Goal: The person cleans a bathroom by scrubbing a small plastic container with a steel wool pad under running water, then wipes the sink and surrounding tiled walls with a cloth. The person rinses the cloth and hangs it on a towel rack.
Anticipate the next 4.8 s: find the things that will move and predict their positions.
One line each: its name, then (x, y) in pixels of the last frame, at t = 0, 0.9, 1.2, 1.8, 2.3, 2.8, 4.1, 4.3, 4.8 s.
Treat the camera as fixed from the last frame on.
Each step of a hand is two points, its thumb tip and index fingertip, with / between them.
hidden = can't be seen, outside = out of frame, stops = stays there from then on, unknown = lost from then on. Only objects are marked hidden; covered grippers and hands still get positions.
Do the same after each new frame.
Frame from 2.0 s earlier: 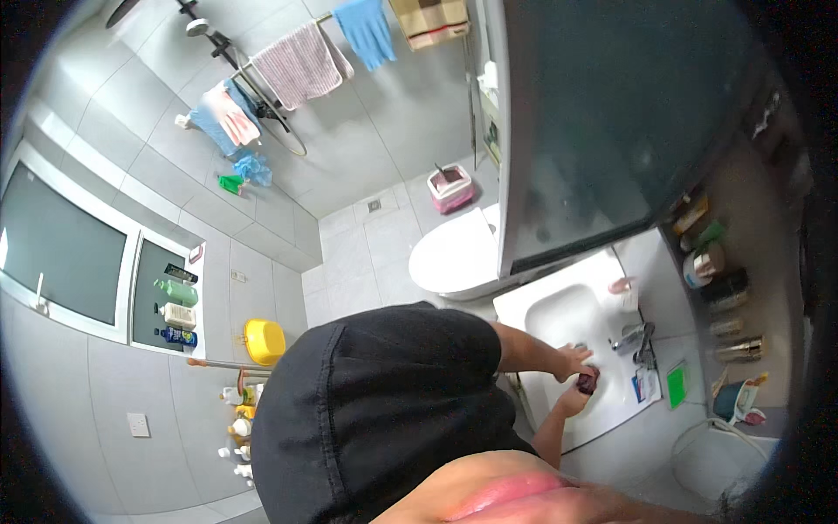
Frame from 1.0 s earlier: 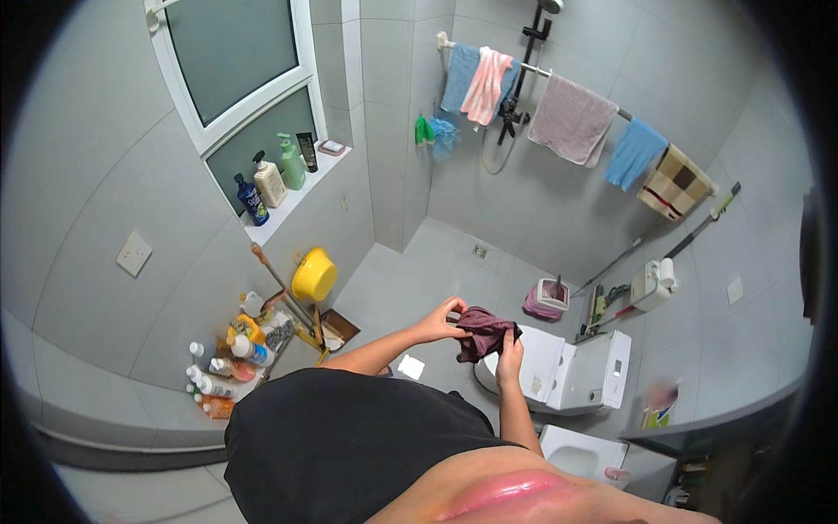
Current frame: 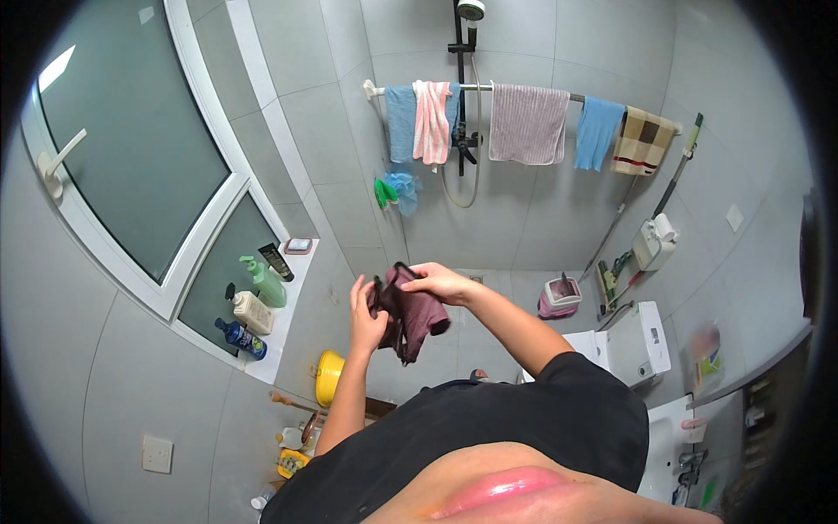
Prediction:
maroon cloth with black trim: (409, 314) (445, 288) (422, 261) (448, 238) (393, 184) (331, 125) (234, 9) (250, 10) (268, 157)
left hand: (383, 305)/(370, 283) (389, 273)/(407, 277) (381, 269)/(378, 266) (471, 253)/(463, 250) (407, 253)/(399, 239) (324, 206)/(322, 194) (281, 178)/(281, 171) (280, 183)/(281, 175) (277, 208)/(280, 201)
right hand: (400, 284)/(392, 284) (429, 259)/(418, 266) (443, 236)/(439, 230) (449, 225)/(433, 225) (388, 184)/(380, 184) (331, 130)/(333, 132) (215, 0)/outside (208, 11)/(209, 6) (262, 151)/(257, 147)

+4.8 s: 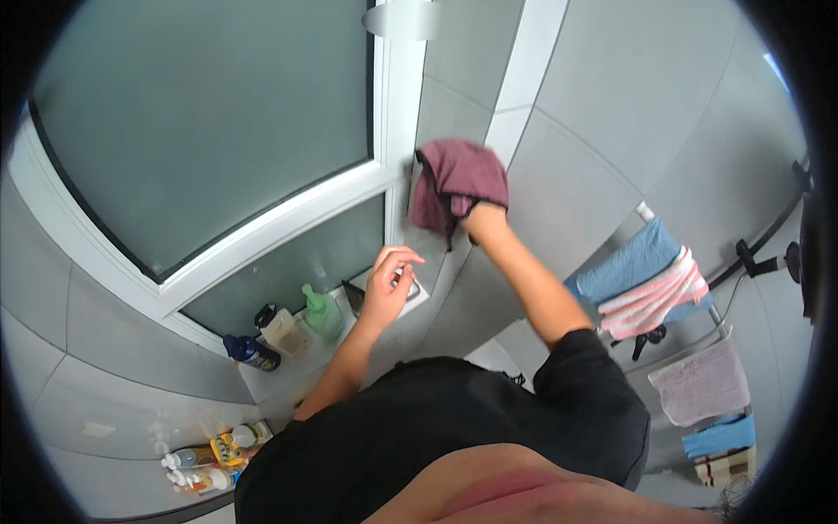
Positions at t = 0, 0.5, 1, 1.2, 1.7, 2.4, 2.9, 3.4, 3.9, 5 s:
maroon cloth with black trim: (458, 183) (589, 121) (460, 247) (518, 223) (631, 202) (617, 63) (612, 183) (696, 71) (686, 164) hidden
left hand: (412, 267)/(422, 263) (394, 290)/(402, 290) (386, 302)/(394, 302) (398, 298)/(407, 298) (466, 314)/(474, 315) (569, 277)/(568, 241) (582, 268)/(579, 233) (583, 262)/(590, 235) (605, 279)/(621, 266) (597, 276)/(612, 274)
right hand: (455, 166)/(453, 151) (464, 53)/(465, 40) (454, 233)/(456, 223) (511, 214)/(514, 206) (599, 222)/(620, 203) (609, 101)/(618, 77) (598, 175)/(611, 150) (686, 50)/(694, 50) (682, 141)/(683, 139) unknown

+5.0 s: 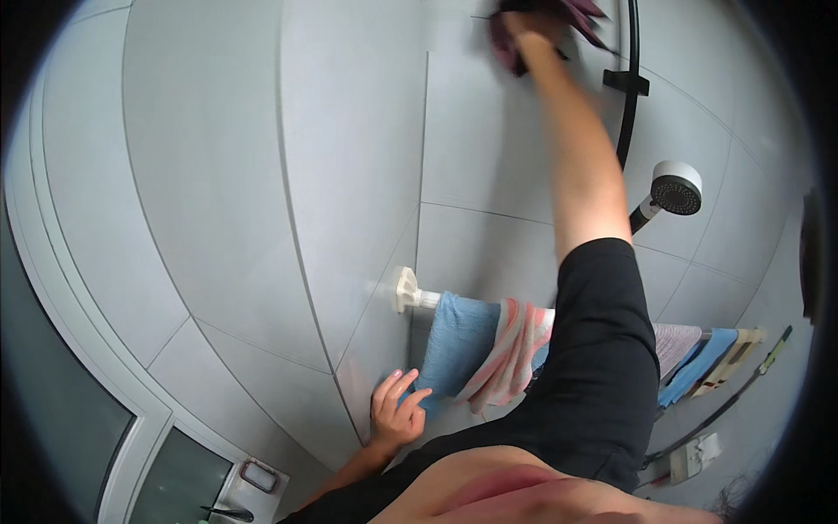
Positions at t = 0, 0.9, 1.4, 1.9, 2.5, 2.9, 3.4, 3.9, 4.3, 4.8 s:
maroon cloth with black trim: (543, 24) (522, 161) (515, 121) (481, 146) (476, 134) (527, 184) (487, 254) (378, 403) (382, 363) (390, 327)
left hand: (409, 401)/(424, 390) (412, 403)/(427, 393) (411, 405)/(426, 396) (409, 401)/(424, 392) (406, 401)/(421, 392) (408, 405)/(422, 397) (400, 432)/(417, 426) (355, 449)/(331, 422) (360, 442)/(337, 417) (359, 445)/(338, 421)
right hand: (508, 2)/outside (491, 167)/(512, 142) (485, 83)/(505, 60) (474, 135)/(486, 116) (473, 97)/(476, 87) (521, 186)/(546, 173) (495, 197)/(515, 167) (365, 392)/(376, 368) (352, 373)/(359, 347) (353, 346)/(358, 322)

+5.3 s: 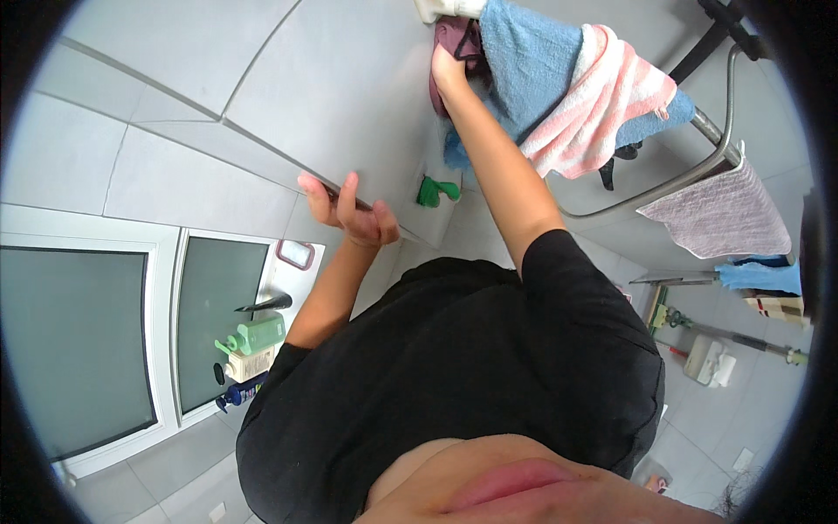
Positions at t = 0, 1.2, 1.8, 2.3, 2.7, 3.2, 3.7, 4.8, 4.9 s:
maroon cloth with black trim: (456, 50) (598, 237) hidden hidden (743, 67) hidden (802, 205) hidden hidden
left hand: (372, 205)/(341, 174) (482, 235)/(488, 221) (699, 234)/(713, 244) (734, 238)/(745, 249) (720, 219)/(731, 230) (743, 233)/(750, 245) (768, 279)/(772, 287) unknown
right hand: (437, 25)/(461, 13) (644, 249)/(640, 210) unknown

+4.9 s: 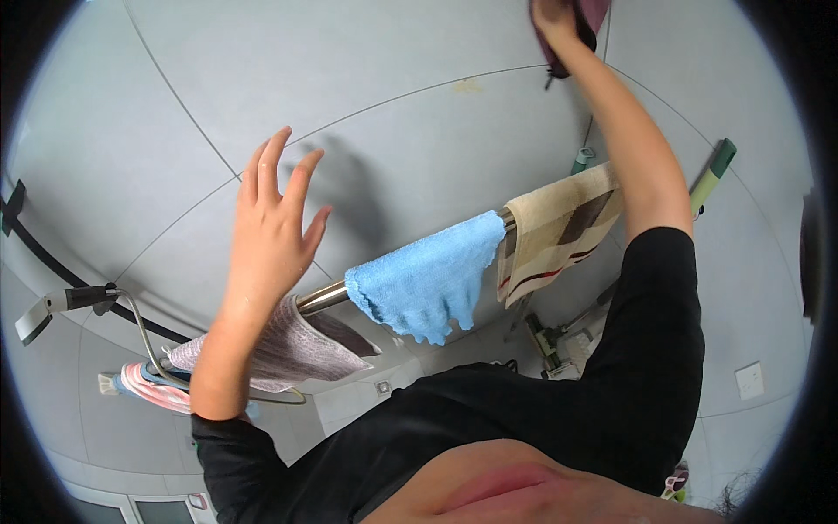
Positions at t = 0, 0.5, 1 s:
maroon cloth with black trim: (574, 26) (534, 81) (501, 102)
left hand: (311, 209)/(317, 150) (333, 168)/(380, 109) (325, 172)/(386, 112)
right hand: outside (518, 62)/(504, 43) (482, 83)/(486, 79)

